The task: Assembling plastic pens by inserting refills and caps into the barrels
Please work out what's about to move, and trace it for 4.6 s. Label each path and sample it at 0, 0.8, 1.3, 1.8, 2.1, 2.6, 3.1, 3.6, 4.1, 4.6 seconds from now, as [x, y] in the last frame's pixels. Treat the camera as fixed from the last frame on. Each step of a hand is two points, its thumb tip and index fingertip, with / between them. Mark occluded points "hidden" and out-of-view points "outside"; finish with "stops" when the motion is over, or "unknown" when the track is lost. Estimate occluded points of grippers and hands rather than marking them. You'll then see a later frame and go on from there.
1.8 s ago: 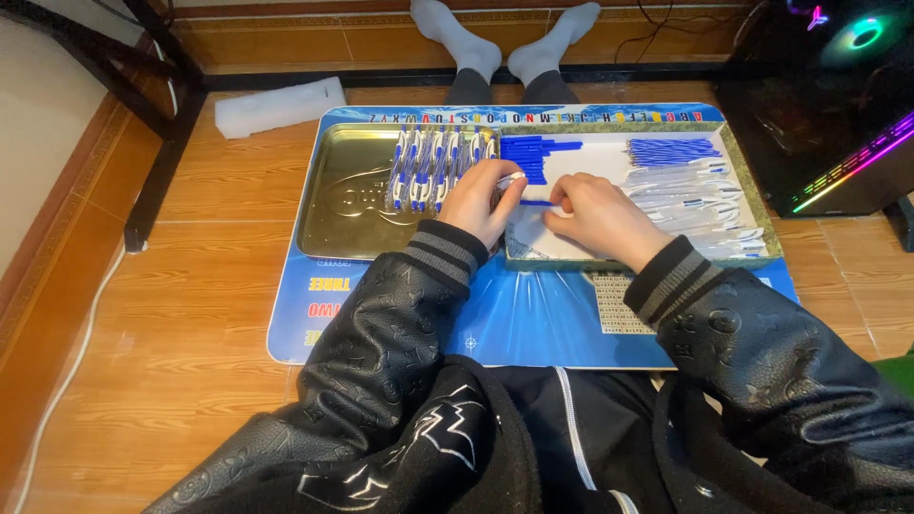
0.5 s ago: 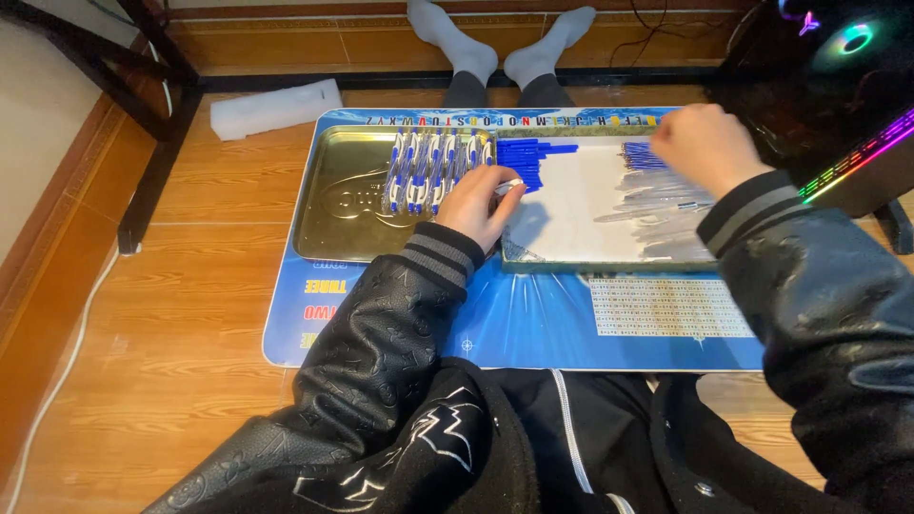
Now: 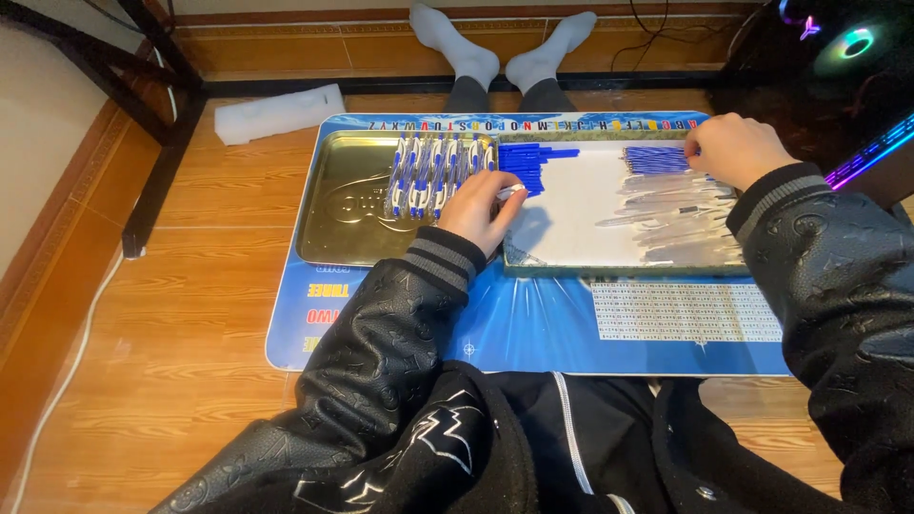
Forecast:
thin blue ink refill: [685, 160] [637, 159] [567, 181] [564, 181] [561, 178] [561, 179] [535, 178] hidden hidden hidden
right hand: [700, 164]/[699, 163] [638, 165]/[636, 156] [605, 184]/[608, 178] [603, 183]/[604, 177] [598, 179]/[600, 174] [604, 177]/[602, 172] [555, 179]/[550, 167] [548, 190]/[546, 170] [547, 188]/[549, 181] [550, 166]/[545, 156]

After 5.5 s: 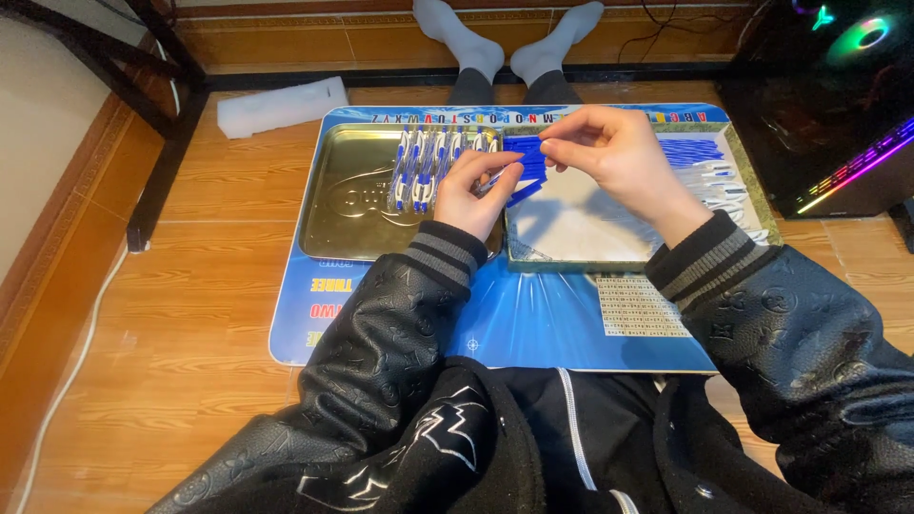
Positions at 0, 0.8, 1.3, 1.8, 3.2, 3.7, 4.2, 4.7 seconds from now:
clear pen barrel with white clip: [488, 183] [508, 181] [526, 195] [530, 191] [389, 166] [392, 170] [392, 175] [391, 184]
clear pen barrel with white clip: [643, 212] [643, 212] [643, 212] [643, 212] [643, 212] [643, 212] [639, 219] [633, 163]
blue plastic pen cap: [538, 147] [530, 174] hidden hidden hidden hidden hidden hidden
left hand: [519, 165]/[519, 152] [528, 184]/[522, 172] [534, 199]/[538, 186] [531, 190]/[543, 181] [386, 187]/[381, 186] [391, 180]/[387, 179] [401, 176]/[389, 173] [492, 174]/[489, 152]
right hand: [547, 149]/[544, 134] [544, 182]/[532, 173] [558, 196]/[550, 186] [556, 192]/[545, 192] [575, 187]/[559, 190] [622, 202]/[619, 198] [642, 225]/[635, 219] [619, 162]/[622, 146]

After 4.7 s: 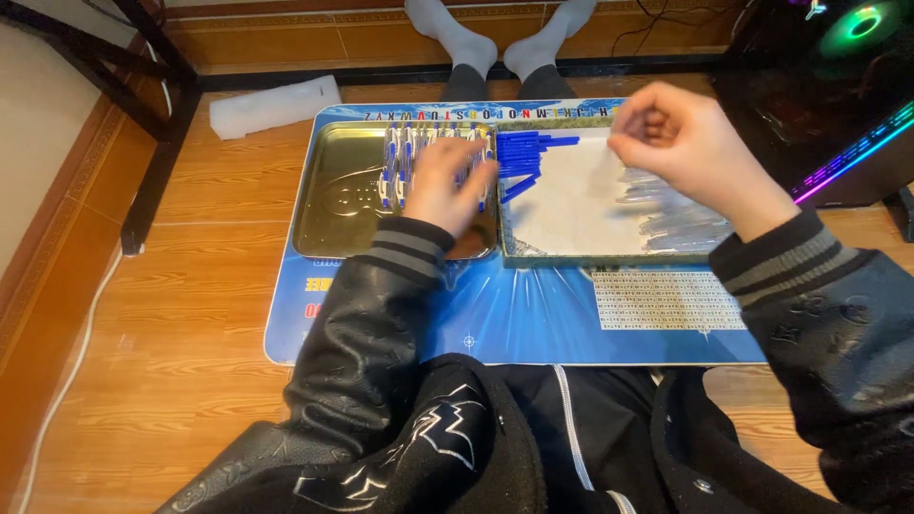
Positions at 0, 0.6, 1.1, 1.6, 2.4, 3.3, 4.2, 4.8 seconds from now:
clear pen barrel with white clip: [628, 154] [458, 182] [475, 166] [485, 189] [494, 192] [504, 185] [497, 185] [488, 185]
thin blue ink refill: hidden hidden hidden hidden hidden hidden [675, 143] [650, 149]
small metal spring: hidden hidden [539, 242] [540, 213] [518, 180] hidden hidden hidden
left hand: [487, 168]/[484, 146] [426, 123]/[443, 124] [490, 155]/[491, 145] [507, 181]/[515, 166] [518, 191]/[519, 179] [523, 191]/[520, 178] [509, 189]/[509, 173] [509, 185]/[510, 169]
right hand: [615, 154]/[618, 138] [545, 239]/[542, 222] [536, 251]/[542, 245] [542, 225]/[546, 213] [535, 184]/[526, 179] [558, 159]/[554, 147] [686, 148]/[689, 138] [647, 136]/[645, 133]

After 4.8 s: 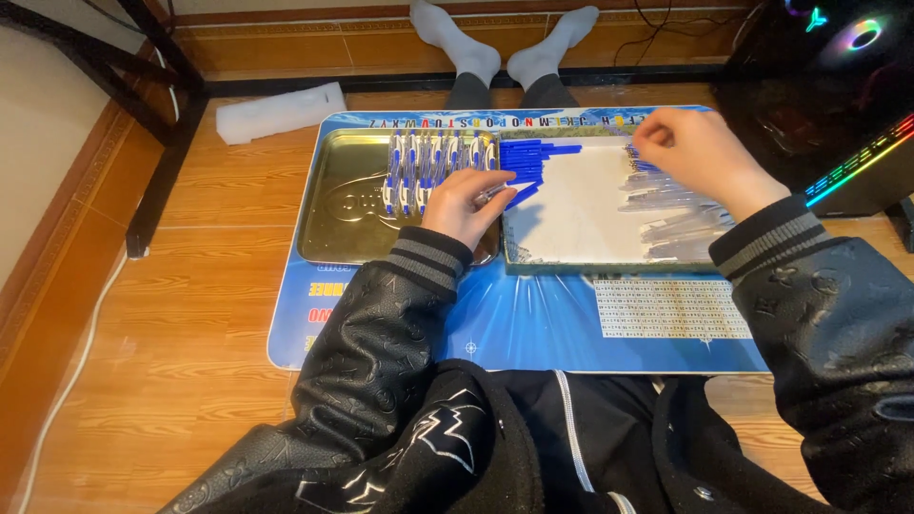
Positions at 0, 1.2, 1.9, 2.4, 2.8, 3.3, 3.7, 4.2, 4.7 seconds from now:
thin blue ink refill: [647, 161] [541, 181] hidden hidden hidden hidden hidden hidden hidden
blue plastic pen cap: hidden hidden [525, 195] [519, 188] [520, 190] [529, 197] [518, 181] [514, 179] [515, 168]
left hand: [509, 195]/[511, 180] [513, 195]/[515, 184] [506, 187]/[502, 173] [512, 195]/[508, 179] [513, 197]/[509, 181] [507, 191]/[503, 175] [499, 180]/[502, 169] [505, 187]/[508, 175] [495, 175]/[498, 165]
right hand: [644, 148]/[642, 145] [578, 177]/[567, 168] [536, 205]/[530, 186] [530, 203]/[533, 201] [529, 200]/[532, 193] [535, 200]/[543, 193] [526, 186]/[521, 178] [525, 180]/[517, 171] [536, 156]/[530, 147]

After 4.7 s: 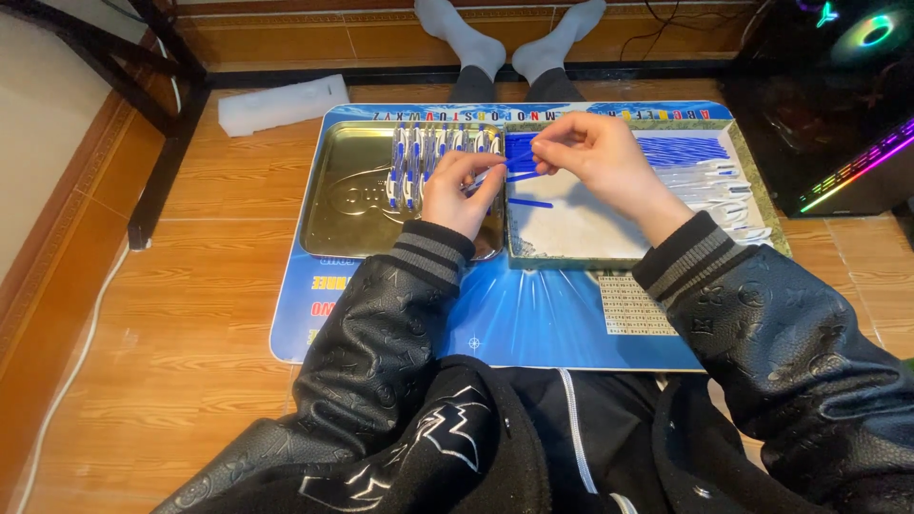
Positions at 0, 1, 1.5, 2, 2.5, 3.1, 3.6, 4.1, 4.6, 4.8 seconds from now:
clear pen barrel with white clip: [478, 180] [517, 195] [471, 162] [384, 141] [375, 152] [363, 150] [387, 144] stops
left hand: [500, 167]/[502, 157] [525, 201]/[525, 189] [470, 173]/[477, 152] [393, 148]/[382, 136] [381, 173]/[381, 161] [377, 167]/[375, 164] [402, 157]/[397, 167] [406, 151]/[397, 163] [407, 149]/[393, 147] [406, 147]/[394, 142]
right hand: [541, 148]/[536, 139] [532, 204]/[526, 169] [561, 171]/[553, 173] [582, 151]/[571, 159] [585, 152]/[574, 156] [600, 140]/[583, 142] [599, 141]/[582, 144] [626, 179]/[627, 178] [650, 209]/[651, 206] [661, 211]/[663, 207]

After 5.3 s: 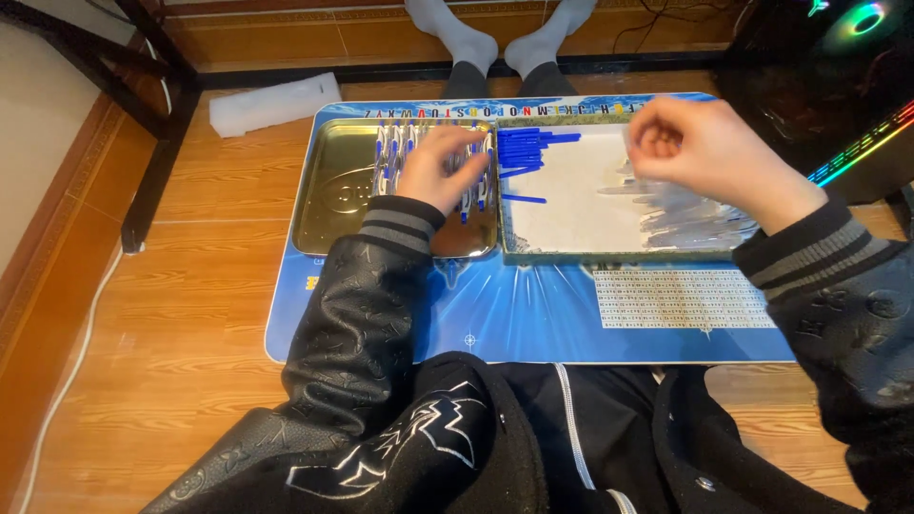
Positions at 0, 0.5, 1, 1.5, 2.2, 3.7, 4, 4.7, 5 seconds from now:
clear pen barrel with white clip: [637, 160] [534, 134] [427, 153] [479, 166] [480, 169] [487, 187] [491, 186] [486, 177] [487, 175]
small metal spring: hidden hidden hidden hidden [534, 241] [525, 171] [516, 173] hidden hidden
left hand: [482, 160]/[484, 140] [481, 157]/[485, 139] [418, 110]/[435, 107] [498, 167]/[497, 157] [497, 169]/[499, 159] [512, 177]/[520, 174] [515, 185]/[521, 177] [507, 186]/[499, 173] [508, 181]/[499, 169]
right hand: [635, 162]/[636, 149] [573, 135]/[570, 118] [543, 225]/[538, 206] [533, 234]/[532, 222] [540, 243]/[542, 239] [528, 178]/[532, 168] [523, 186]/[523, 175] [669, 144]/[683, 127] [705, 143]/[712, 128]

